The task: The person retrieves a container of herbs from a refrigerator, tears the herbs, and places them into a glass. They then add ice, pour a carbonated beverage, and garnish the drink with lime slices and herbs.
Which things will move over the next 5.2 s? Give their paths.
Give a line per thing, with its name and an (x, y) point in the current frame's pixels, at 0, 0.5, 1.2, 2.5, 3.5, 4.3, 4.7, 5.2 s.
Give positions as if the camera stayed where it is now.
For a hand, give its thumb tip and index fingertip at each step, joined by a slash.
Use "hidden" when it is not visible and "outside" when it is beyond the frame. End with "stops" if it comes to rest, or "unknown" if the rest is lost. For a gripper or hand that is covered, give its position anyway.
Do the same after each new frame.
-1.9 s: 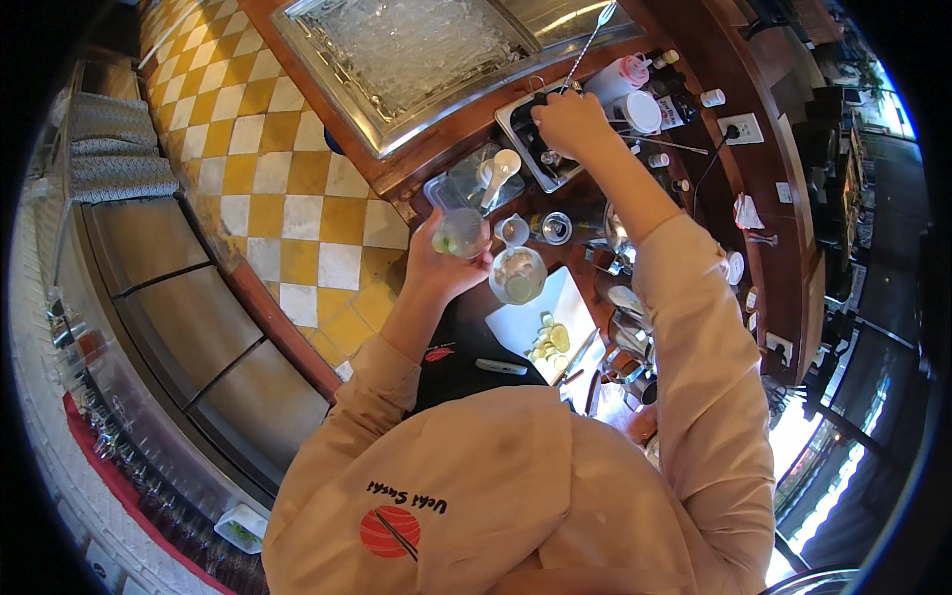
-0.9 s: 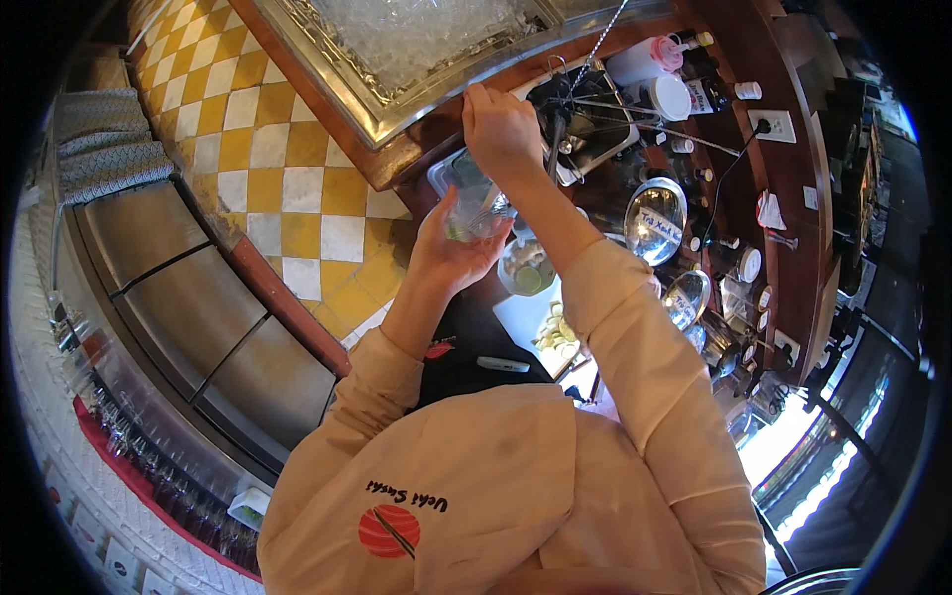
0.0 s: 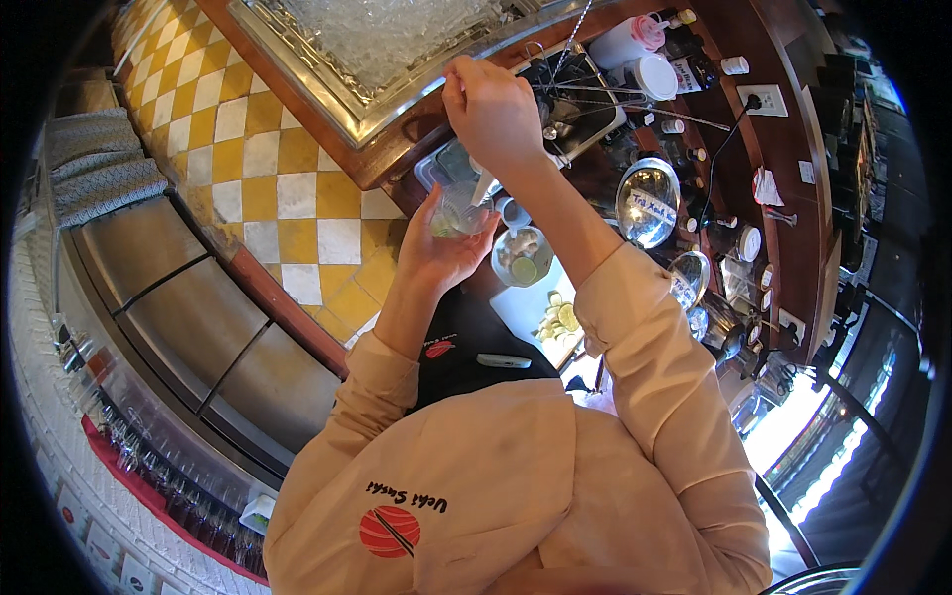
tall clear drinking glass: (457, 213) (454, 208) (435, 283) (520, 311) (558, 366) (606, 418) stops
long twisted metal bar spoon: (649, 110) (649, 110) (720, 127) (565, 371) (606, 427) (637, 451) stops
left hand: (436, 187)/(478, 198) (427, 183)/(483, 203) (417, 262)/(447, 271) (514, 316)/(494, 293) (554, 381)/(580, 355) (600, 430)/(623, 413) stops
right hand: (452, 78)/(458, 79) (466, 75)/(466, 71) (750, 119)/(727, 122) (553, 366)/(560, 357) (595, 417)/(600, 416) (630, 454)/(634, 450) stops

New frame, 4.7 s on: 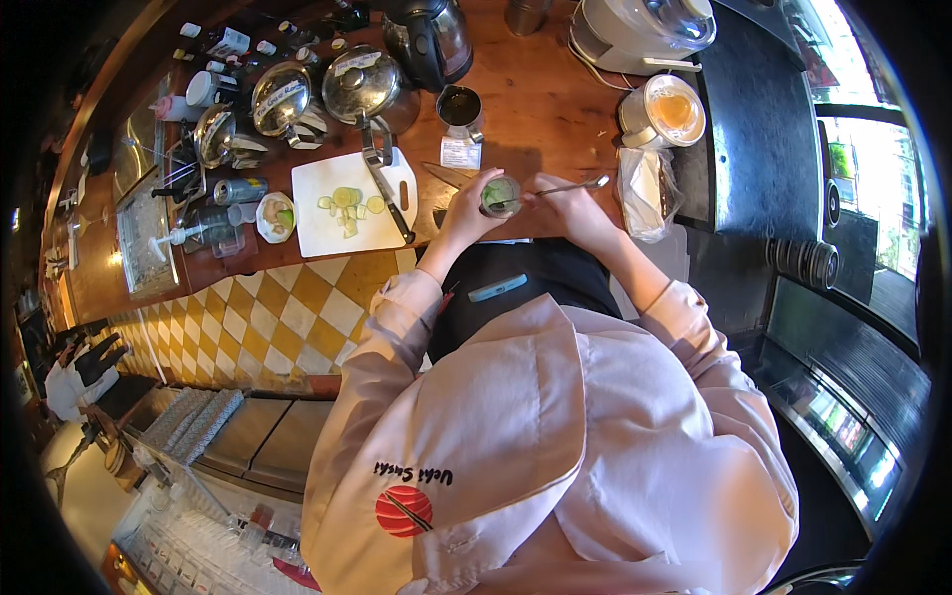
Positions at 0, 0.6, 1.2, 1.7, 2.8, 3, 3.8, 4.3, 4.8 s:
long twisted metal bar spoon: (553, 190) (558, 201) (560, 191) (558, 183) (681, 167) (712, 160) (465, 116) outside (166, 124)
left hand: (511, 215)/(502, 172) (526, 217)/(520, 174) (529, 211)/(522, 169) (489, 218)/(471, 171) (524, 181)/(508, 149) (578, 194)/(559, 89) (347, 257)/(223, 114) (150, 407)/(76, 317) (125, 401)/(90, 361)
right hand: (533, 208)/(526, 198) (541, 215)/(536, 200) (542, 200)/(538, 190) (541, 194)/(543, 188) (771, 177)/(746, 171) (841, 204)/(813, 189) (780, 2)/outside outside (163, 124)/(175, 120)

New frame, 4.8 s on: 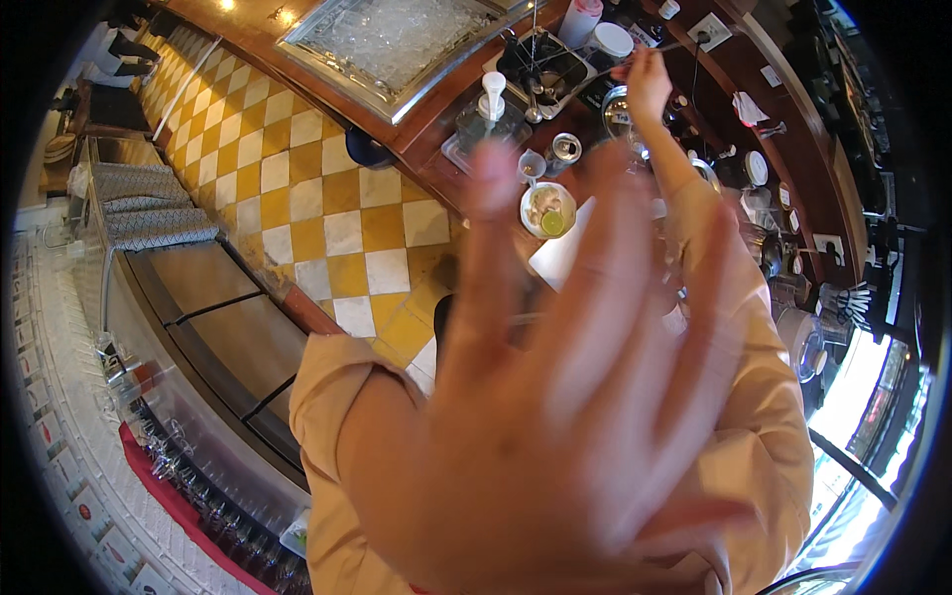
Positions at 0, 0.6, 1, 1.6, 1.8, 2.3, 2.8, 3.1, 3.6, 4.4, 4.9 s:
tall clear drinking glass: (682, 377) (682, 377) (682, 377) (662, 383) (500, 353) (262, 281) (221, 176) (246, 102) (271, 23) (365, 13) outside
long twisted metal bar spoon: (640, 57) hidden hidden hidden (620, 39) stops
metal ice scoop: hidden (543, 100) (543, 100) (543, 100) (543, 100) (552, 107) (558, 111) (589, 67) (459, 41) outside (456, 44)
left hand: (671, 395)/(677, 203) (409, 304)/(378, 284) (481, 282)/(455, 236) (476, 387)/(453, 333) (470, 395)/(445, 317) (282, 295)/(255, 264) (239, 177)/(209, 161) (255, 106)/(237, 89) (278, 30)/(271, 10) (350, 22)/outside (340, 5)/outside
right hand: (639, 51)/(634, 59) (706, 59)/(728, 58) (706, 360)/(734, 368) (657, 387)/(687, 368) (512, 377)/(529, 324) (472, 26)/(476, 14) (549, 117)/(557, 128) (603, 72)/(626, 80) (483, 49)/(485, 47) outside (477, 52)/(480, 47)

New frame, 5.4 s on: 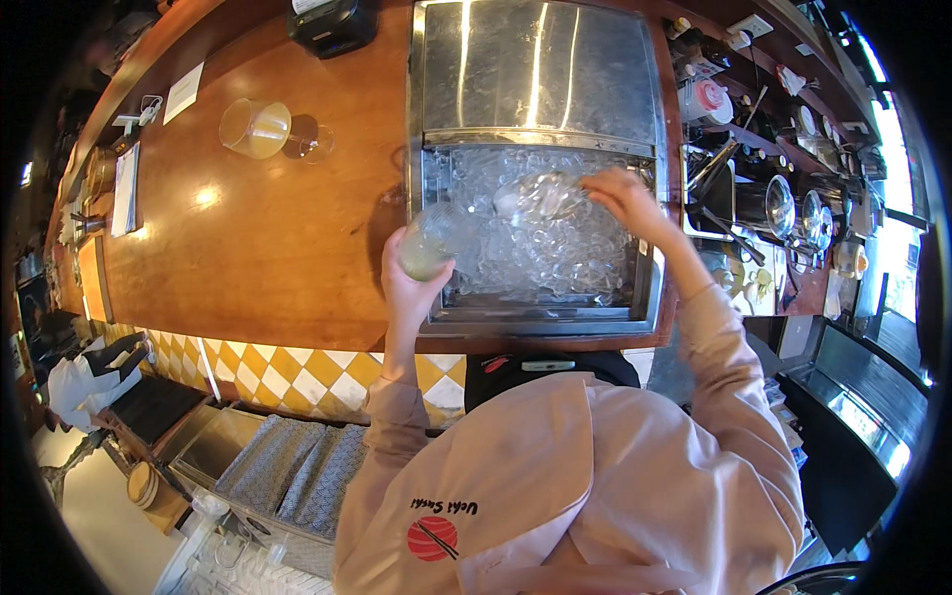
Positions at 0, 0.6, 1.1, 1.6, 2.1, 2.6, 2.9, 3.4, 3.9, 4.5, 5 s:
tall clear drinking glass: (433, 241) (509, 210) (420, 247) (519, 200) (513, 200) (471, 255) (422, 283) (345, 286) (341, 295) stops
metal ice scoop: (547, 196) (627, 166) (530, 217) (609, 168) (733, 198) (731, 219) (730, 232) stops
open soda can: (744, 254) (744, 254) (744, 254) (744, 254) (744, 254) (744, 254) (744, 254) (744, 254) (744, 254) (744, 254) (761, 263)
left hand: (450, 262)/(413, 231) (515, 235)/(485, 189) (429, 270)/(388, 238) (523, 227)/(494, 187) (534, 222)/(496, 186) (492, 270)/(461, 235) (452, 272)/(407, 252) (361, 259)/(315, 268) (505, 326)/(484, 318) (577, 325)/(566, 302) (580, 320)/(574, 300)
right hand: (592, 197)/(585, 184) (685, 177)/(670, 155) (562, 221)/(554, 210) (676, 184)/(656, 153) (749, 203)/(749, 206) (711, 192)/(715, 173) (705, 308)/(715, 287) (687, 370)/(700, 356) (627, 404)/(629, 393) (709, 297)/(724, 292) (742, 252)/(762, 248)

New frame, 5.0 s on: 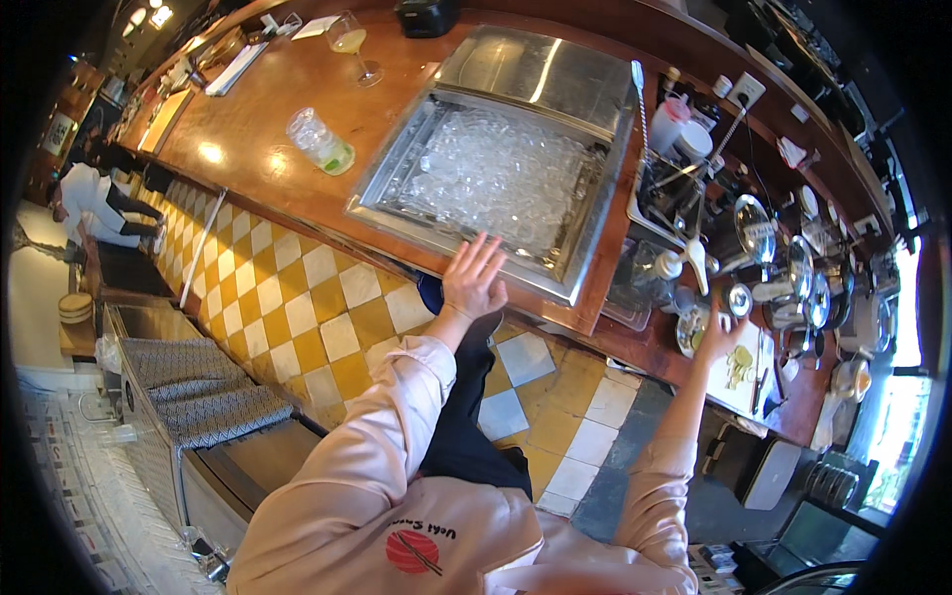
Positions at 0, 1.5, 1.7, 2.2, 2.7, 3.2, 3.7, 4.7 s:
tall clear drinking glass: (320, 141) (649, 363) (712, 426) (761, 449) (815, 407) (830, 375) (834, 373) (847, 372)
open soda can: (735, 303) (779, 411) (781, 472) (819, 481) (873, 418) (881, 388) (890, 371) (891, 376)
left hand: (500, 280)/(501, 256) (632, 389)/(665, 329) (685, 443)/(725, 393) (736, 466)/(770, 419) (791, 426)/(819, 377) (810, 394)/(833, 347) (818, 393)/(836, 345) (838, 390)/(849, 351)
right hand: (715, 300)/(741, 306) (729, 432)/(782, 380) (749, 489)/(790, 436) (793, 502)/(823, 452) (855, 444)/(875, 394) (868, 409)/(882, 366) (877, 394)/(890, 349) (887, 385)/(895, 355)

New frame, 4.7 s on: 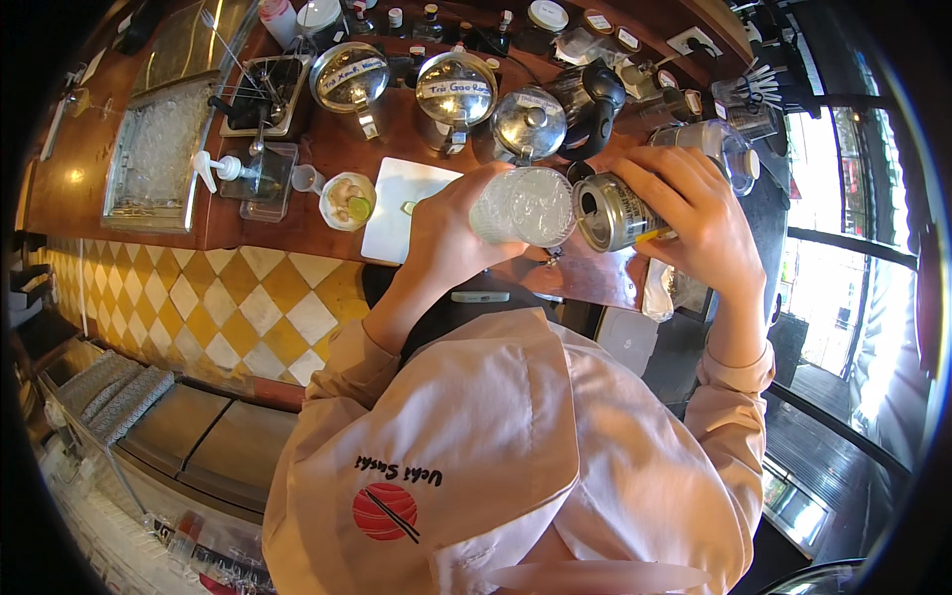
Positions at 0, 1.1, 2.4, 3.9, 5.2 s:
tall clear drinking glass: (522, 208) (568, 237) (393, 176) stops
open soda can: (625, 208) (647, 221) (610, 224) stops
black-handled kitchen knife: (473, 211) (473, 211) (479, 216) (454, 247) (505, 265)
small lime piece: hidden hidden (430, 249) (389, 259) hidden
left hand: (519, 239)/(511, 173) (575, 264)/(560, 206) (415, 186)/(386, 160) (389, 249)/(389, 241) (464, 220)/(459, 195)
right hand: (641, 228)/(618, 163) (631, 239)/(658, 204) (490, 258)/(500, 247) (474, 282)/(476, 280) (509, 301)/(519, 283)

